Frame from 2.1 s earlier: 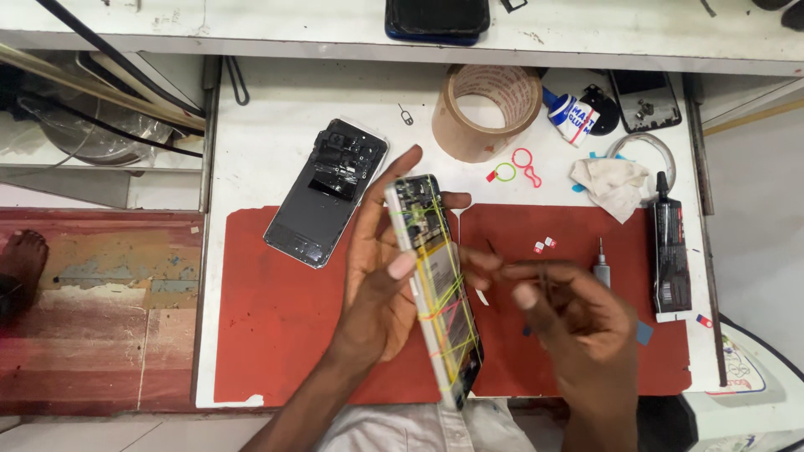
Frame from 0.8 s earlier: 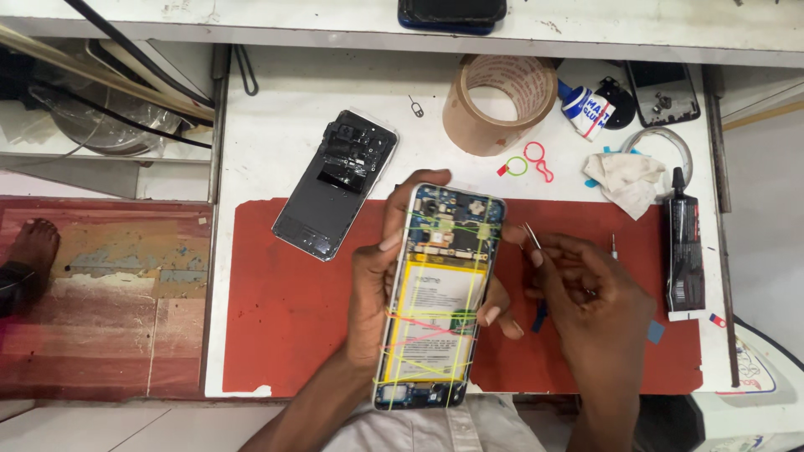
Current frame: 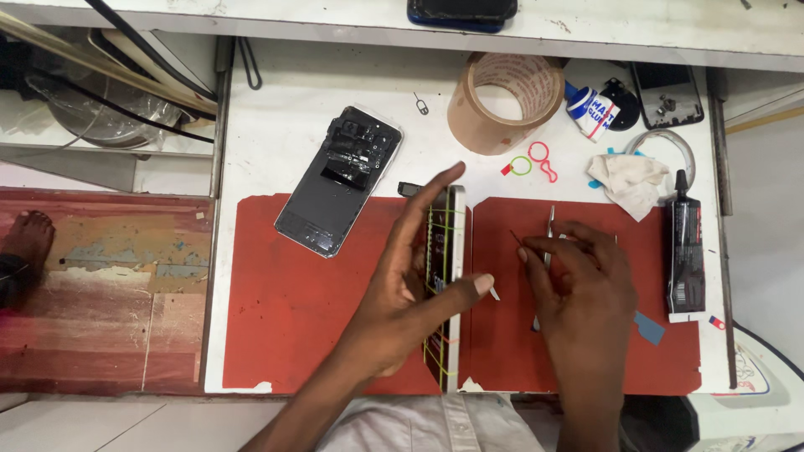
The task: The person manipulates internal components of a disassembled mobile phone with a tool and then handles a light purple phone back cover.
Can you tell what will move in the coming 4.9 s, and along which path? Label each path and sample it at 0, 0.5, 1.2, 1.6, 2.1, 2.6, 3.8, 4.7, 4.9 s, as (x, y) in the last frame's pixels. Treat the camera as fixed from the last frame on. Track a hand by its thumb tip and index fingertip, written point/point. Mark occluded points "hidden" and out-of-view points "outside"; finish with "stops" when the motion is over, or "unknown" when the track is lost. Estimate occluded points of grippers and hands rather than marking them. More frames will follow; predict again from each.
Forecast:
opened phone wrapped in rubber bands: (445, 289) (479, 287) (489, 284) (509, 287) (507, 301) (508, 299) (507, 299) (497, 295) (497, 295)
left hand: (488, 285)/(450, 173) (521, 306)/(458, 159) (502, 273)/(464, 168) (494, 263)/(465, 161) (469, 243)/(454, 151) (476, 242)/(467, 164) (496, 270)/(465, 161) (486, 270)/(468, 176) (485, 268)/(465, 175)
right hand: (526, 255)/(537, 239) (543, 279)/(498, 231) (549, 284)/(495, 263) (575, 278)/(514, 260) (568, 260)/(505, 245) (568, 263)/(515, 241) (565, 255)/(509, 239) (555, 256)/(506, 242) (555, 257)/(500, 244)

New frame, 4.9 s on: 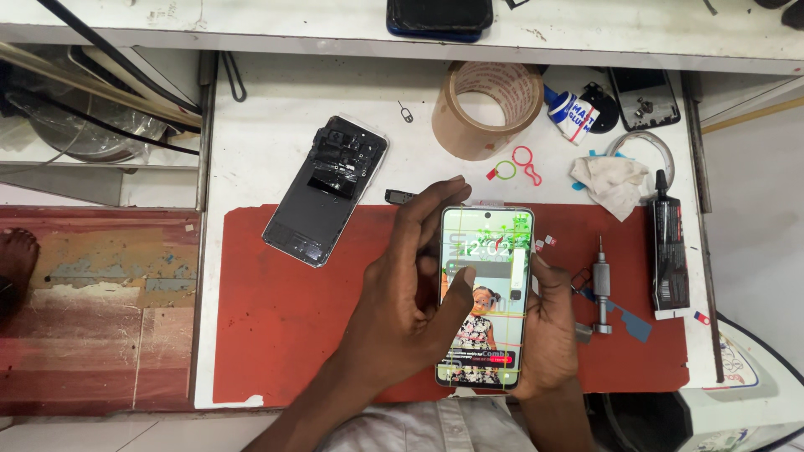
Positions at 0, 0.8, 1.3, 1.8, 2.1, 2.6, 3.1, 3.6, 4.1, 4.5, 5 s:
opened phone wrapped in rubber bands: (484, 298) (481, 295) (480, 300) (471, 306) (462, 298) (450, 287) (432, 277) (430, 287) (430, 286) (398, 276) (395, 281)
thin black strip: hidden hidden hidden hidden (496, 238) (497, 232) (657, 129) (457, 155) (448, 164) (618, 98) hidden
left hand: (470, 271)/(447, 181) (474, 259)/(421, 178) (498, 343)/(437, 174) (487, 351)/(441, 183) (485, 337)/(417, 172) (464, 300)/(398, 175) (441, 280)/(395, 179) (440, 295)/(394, 188) (439, 297)/(396, 187) (411, 272)/(387, 185) (392, 245)/(383, 189)
right hand: (541, 257)/(486, 246) (540, 266)/(483, 252) (506, 300)/(490, 239) (492, 304)/(486, 230) (514, 250)/(519, 208) (511, 248)/(519, 235) (670, 143)/(681, 121) (483, 179)/(483, 157) (469, 186)/(472, 174) (627, 115)/(628, 100) (596, 88)/(583, 73)

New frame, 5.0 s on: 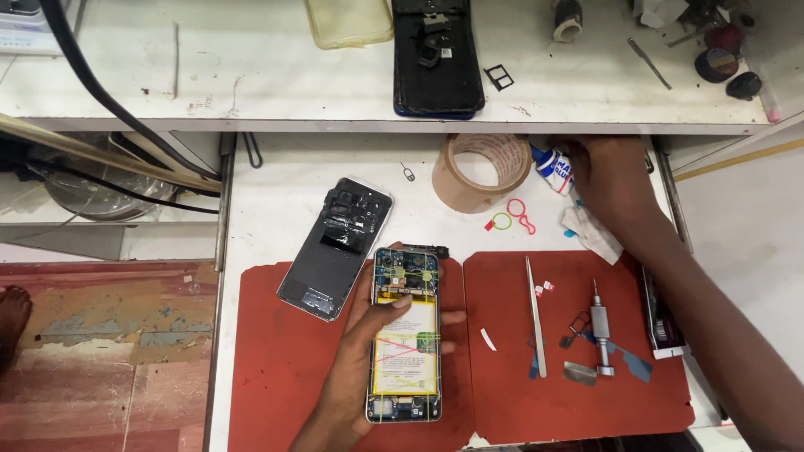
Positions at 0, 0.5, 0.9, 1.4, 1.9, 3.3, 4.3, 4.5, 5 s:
opened phone wrapped in rubber bands: (404, 334) (406, 330) (439, 343) (416, 327) (395, 319) (397, 324) (396, 328) (397, 328) (406, 333)
left hand: (401, 302)/(388, 247) (401, 293)/(396, 243) (404, 291)/(448, 243) (377, 281)/(420, 225) (357, 274)/(380, 226) (366, 281)/(388, 232) (364, 286)/(380, 232) (365, 288)/(382, 233) (382, 294)/(392, 233)
right hand: (572, 150)/(560, 137) (575, 167)/(573, 147) (567, 283)/(564, 240) (488, 344)/(494, 312) (487, 343)/(489, 329) (708, 382)/(716, 403) (707, 367)/(704, 383) (715, 370)/(710, 385) (752, 391)/(732, 398)

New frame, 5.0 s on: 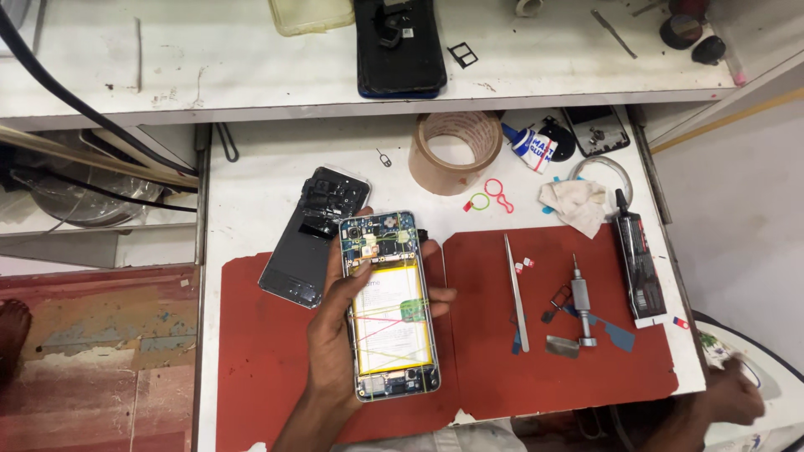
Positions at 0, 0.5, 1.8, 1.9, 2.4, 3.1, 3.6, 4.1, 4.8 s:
opened phone wrapped in rubber bands: (389, 305) (465, 313) (428, 289) (426, 290) (431, 292) (438, 293) (414, 278) (391, 290) (395, 293)
metal tweezers: (516, 294) (516, 294) (605, 293) stops
wide blue film scrap: (617, 334) (617, 334) (617, 334) (617, 334) (617, 334) (617, 334) (617, 334) (634, 337) (658, 341)
left hand: (363, 267)/(372, 210) (432, 264)/(451, 193) (402, 249)/(408, 198) (401, 249)/(405, 198) (407, 253)/(412, 203) (398, 247)/(422, 195) (428, 251)/(387, 185) (396, 256)/(370, 197) (399, 257)/(380, 199)
right hand: (750, 358)/(731, 365) outside (597, 286)/(609, 289) (595, 284)/(614, 283) (521, 333)/(523, 296) (740, 325)/(750, 324) (663, 297)/(672, 280) (575, 317)/(572, 297) (669, 319)/(673, 304)

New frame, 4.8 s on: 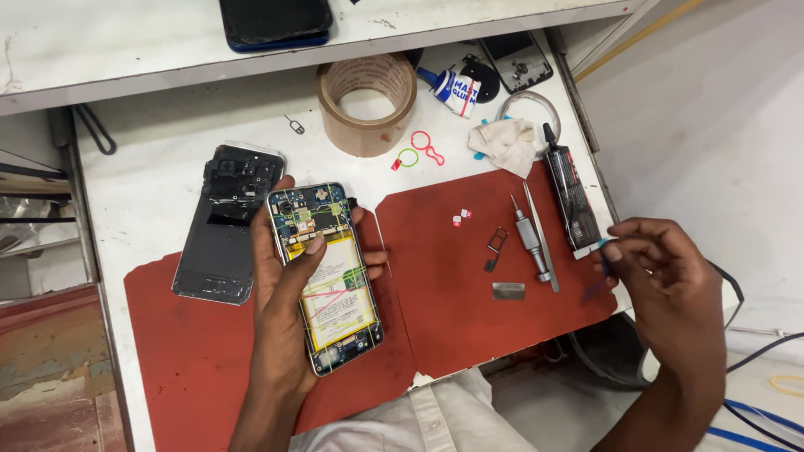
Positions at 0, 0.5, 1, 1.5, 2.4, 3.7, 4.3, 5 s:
opened phone wrapped in rubber bands: (325, 279) (325, 280) (324, 278) (322, 278) (127, 309) (405, 248) stops
black phone back cover: (229, 223) (229, 223) (229, 223) (229, 223) (229, 223) (223, 227) (233, 180) (234, 181)
wide blue film scrap: (602, 270) (677, 239) hidden hidden hidden hidden hidden hidden
left hand: (319, 240)/(289, 177) (316, 240)/(289, 181) (318, 237)/(290, 184) (311, 236)/(286, 182) (146, 272)/(44, 206) (256, 266)/(123, 180) (242, 227)/(215, 117) (303, 201)/(299, 182)
right hand: (609, 247)/(611, 232) (678, 241)/(688, 223) (621, 244)/(631, 231) (681, 250)/(690, 251) (634, 203)/(643, 201) (422, 288)/(411, 261) stops

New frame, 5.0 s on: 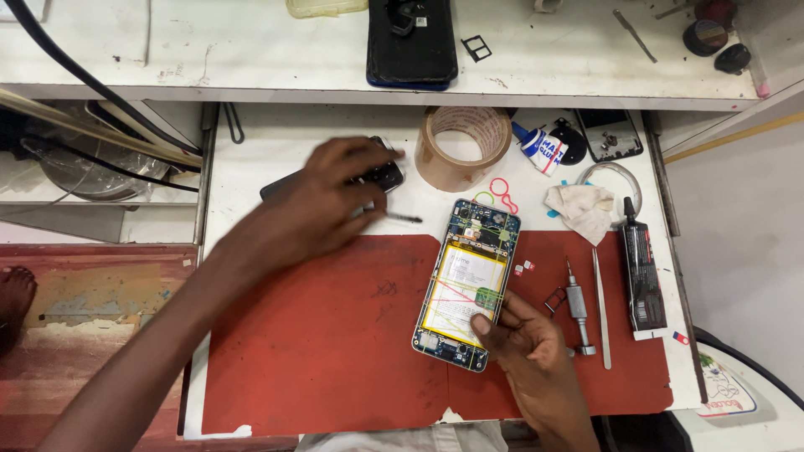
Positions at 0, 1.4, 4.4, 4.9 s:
opened phone wrapped in rubber bands: (466, 285) (286, 325) stops
left hand: (384, 216)/(385, 199) (330, 319)/(300, 249) unknown
right hand: (475, 320)/(468, 292) (386, 377)/(383, 322) (501, 324)/(481, 317) (545, 372)/(522, 342)

